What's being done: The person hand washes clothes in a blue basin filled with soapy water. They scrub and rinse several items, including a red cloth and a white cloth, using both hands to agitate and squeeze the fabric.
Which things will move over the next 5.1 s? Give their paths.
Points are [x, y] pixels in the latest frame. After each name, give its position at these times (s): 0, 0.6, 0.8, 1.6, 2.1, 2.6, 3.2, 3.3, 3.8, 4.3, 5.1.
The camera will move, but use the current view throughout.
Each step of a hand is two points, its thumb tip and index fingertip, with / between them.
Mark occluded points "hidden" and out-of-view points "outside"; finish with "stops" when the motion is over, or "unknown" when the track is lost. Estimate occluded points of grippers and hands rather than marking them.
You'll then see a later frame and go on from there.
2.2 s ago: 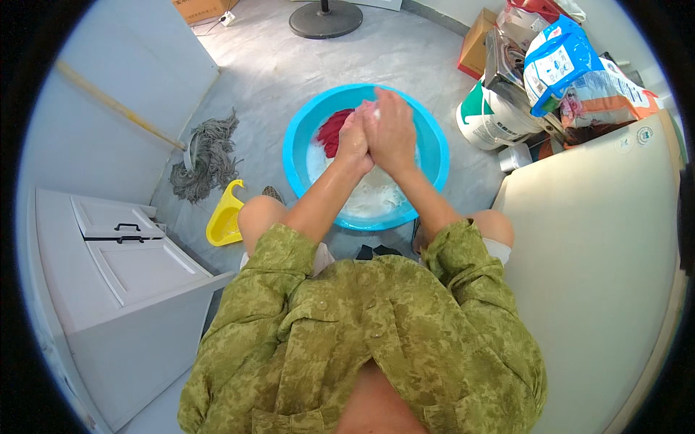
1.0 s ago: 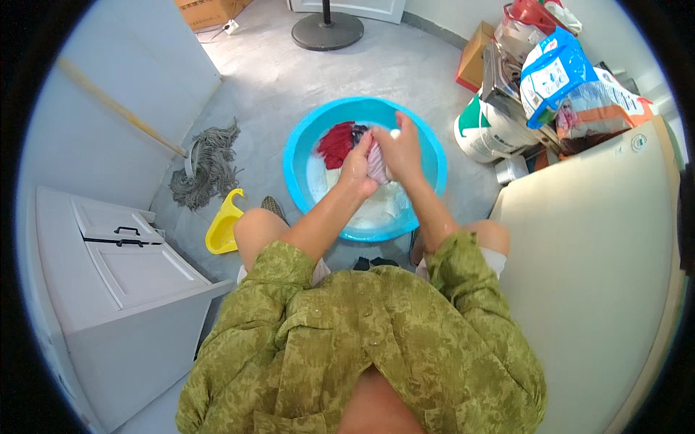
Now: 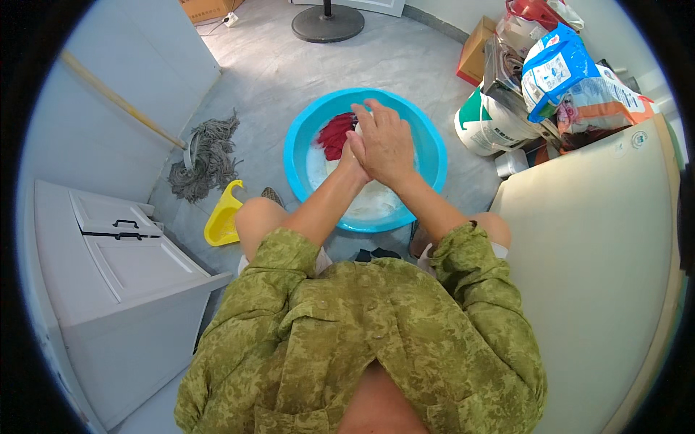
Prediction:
pink and white garment: [387, 149] [388, 146] [385, 139] [388, 140] [366, 130] [397, 171] [418, 152] [424, 143] [405, 132] [383, 173] [372, 141]
white soap bar: [357, 128] [403, 113] [409, 167] [395, 157] [389, 125] [386, 159] [389, 138] [389, 135] [240, 139] [236, 231] [230, 222]
left hand: [366, 115]/[387, 112] [374, 117]/[396, 120] [366, 113]/[388, 113] [366, 116]/[380, 118] [349, 109]/[361, 111] [391, 128]/[400, 133] [397, 124]/[410, 121] [397, 121]/[411, 119] [257, 120]/[273, 107] [233, 231]/[236, 229] [376, 121]/[378, 125]
right hand: [357, 129]/[369, 98] [389, 107]/[391, 104] [398, 121]/[381, 124] [395, 116]/[387, 115] [395, 91]/[393, 90] [393, 114]/[391, 121] [422, 132]/[409, 134] [431, 120]/[427, 118] [422, 114]/[404, 114] [391, 153]/[384, 154] [363, 133]/[375, 136]

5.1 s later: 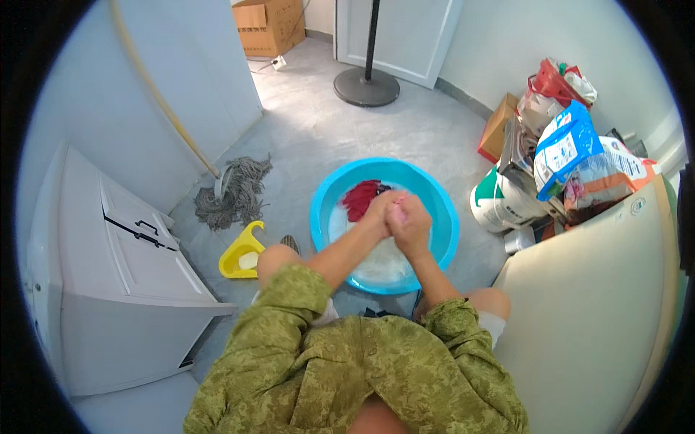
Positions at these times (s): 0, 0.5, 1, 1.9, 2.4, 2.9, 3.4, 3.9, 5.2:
pink and white garment: [396, 213] [405, 214] [403, 209] [387, 197] [399, 204] [399, 205] [409, 200] [383, 205] [386, 208]
left hand: [402, 195]/[404, 199] [400, 199]/[404, 198] [396, 191]/[403, 192] [385, 187]/[387, 195] [397, 195]/[405, 198] [392, 188]/[405, 185] [396, 175]/[410, 187] [378, 182]/[386, 185] [387, 184]/[397, 188]
right hand: [391, 204]/[400, 208] [413, 191]/[419, 197] [413, 189]/[416, 191] [381, 202]/[388, 207] [376, 197]/[383, 204] [409, 177]/[413, 187] [404, 195]/[413, 191] [371, 210]/[382, 215] [377, 211]/[384, 216]

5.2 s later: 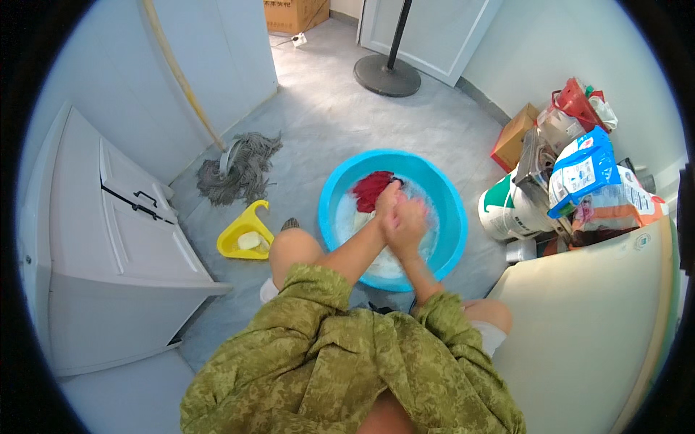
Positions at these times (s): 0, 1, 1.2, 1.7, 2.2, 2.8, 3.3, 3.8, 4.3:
pink and white garment: [397, 204] [414, 208] [403, 203] [405, 208] [408, 206] [395, 196] [412, 212] [431, 207] [426, 199]
left hand: [399, 178]/[410, 185] [403, 179]/[409, 187] [388, 176]/[393, 186] [402, 185]/[412, 190] [401, 176]/[407, 183] [383, 173]/[382, 187] [405, 186]/[406, 198] [429, 196]/[436, 195] [417, 177]/[425, 178]
right hand: [390, 207]/[397, 213] [429, 180]/[433, 186] [383, 210]/[389, 216] [415, 189]/[418, 195] [420, 177]/[423, 180] [381, 209]/[388, 214] [421, 180]/[425, 189] [453, 166]/[441, 180] [444, 192]/[443, 198]

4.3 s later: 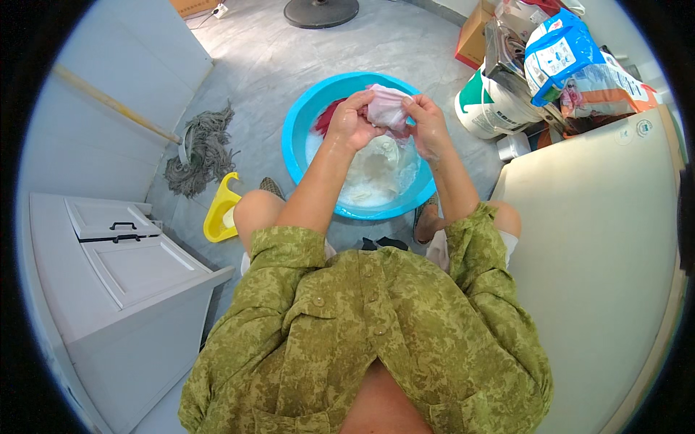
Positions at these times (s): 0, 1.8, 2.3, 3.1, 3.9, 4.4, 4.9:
pink and white garment: [388, 110] [378, 114] [394, 131] [387, 130] [390, 123] [396, 115] [393, 132]
left hand: [369, 89]/[381, 88] [373, 87]/[381, 99] [378, 93]/[390, 110] [378, 95]/[385, 110] [373, 88]/[386, 101] [383, 91]/[391, 91] [385, 94]/[395, 108]
right hand: [406, 97]/[407, 104] [385, 99]/[387, 110] [385, 91]/[387, 97] [381, 97]/[390, 105] [398, 92]/[402, 106] [431, 87]/[416, 101] [390, 94]/[392, 96]

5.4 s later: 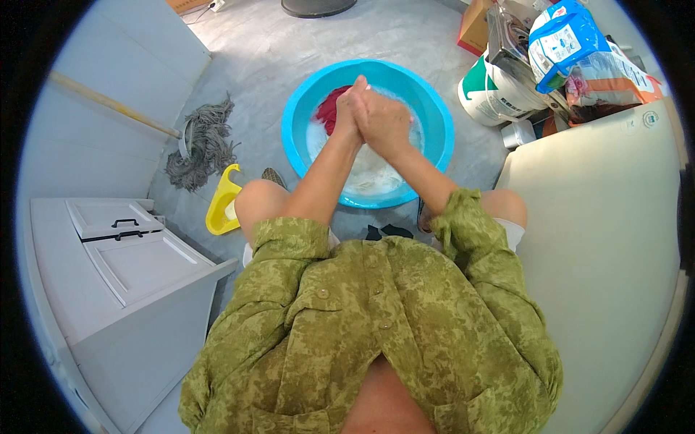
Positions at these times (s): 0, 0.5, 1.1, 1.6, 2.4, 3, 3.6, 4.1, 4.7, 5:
pink and white garment: [367, 89] [394, 118] [391, 108] [397, 104] [376, 114] [380, 153] [364, 161] [355, 147] [354, 155] [367, 158]
left hand: [362, 78]/[377, 86] [378, 84]/[392, 93] [364, 72]/[397, 83] [380, 83]/[401, 101] [364, 80]/[366, 87] [363, 143]/[364, 146] [359, 149]/[360, 151] [362, 140]/[370, 140] [352, 144]/[364, 144] [356, 146]/[352, 147]
right hand: [363, 96]/[370, 96] [388, 86]/[393, 91] [417, 75]/[403, 93] [397, 94]/[403, 98] [378, 90]/[382, 101] [393, 137]/[397, 142] [367, 150]/[369, 155] [361, 133]/[363, 136] [352, 139]/[359, 146] [375, 147]/[381, 153]

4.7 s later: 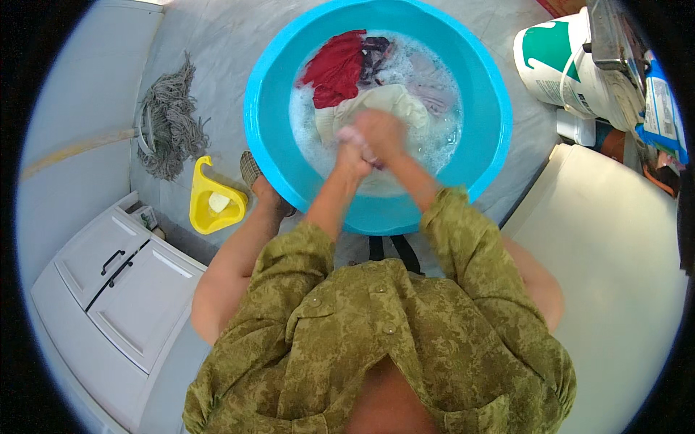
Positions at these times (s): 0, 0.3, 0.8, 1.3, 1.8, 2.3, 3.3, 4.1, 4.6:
pink and white garment: [357, 142] [377, 136] [360, 132] [378, 139] [364, 135] [352, 121] [374, 144] [372, 142] [384, 144]
left hand: [355, 121]/[373, 121] [362, 121]/[356, 119] [366, 119]/[378, 121] [360, 116]/[371, 121] [351, 111]/[367, 111] [343, 109]/[356, 114] [364, 120]/[377, 121] [354, 113]/[369, 118] [364, 118]/[377, 121]
right hand: [354, 124]/[366, 130] [390, 123]/[396, 129] [355, 146]/[364, 144] [375, 112]/[384, 120] [365, 115]/[375, 123] [338, 133]/[349, 137] [364, 117]/[375, 124] [366, 118]/[373, 121] [389, 116]/[397, 123]

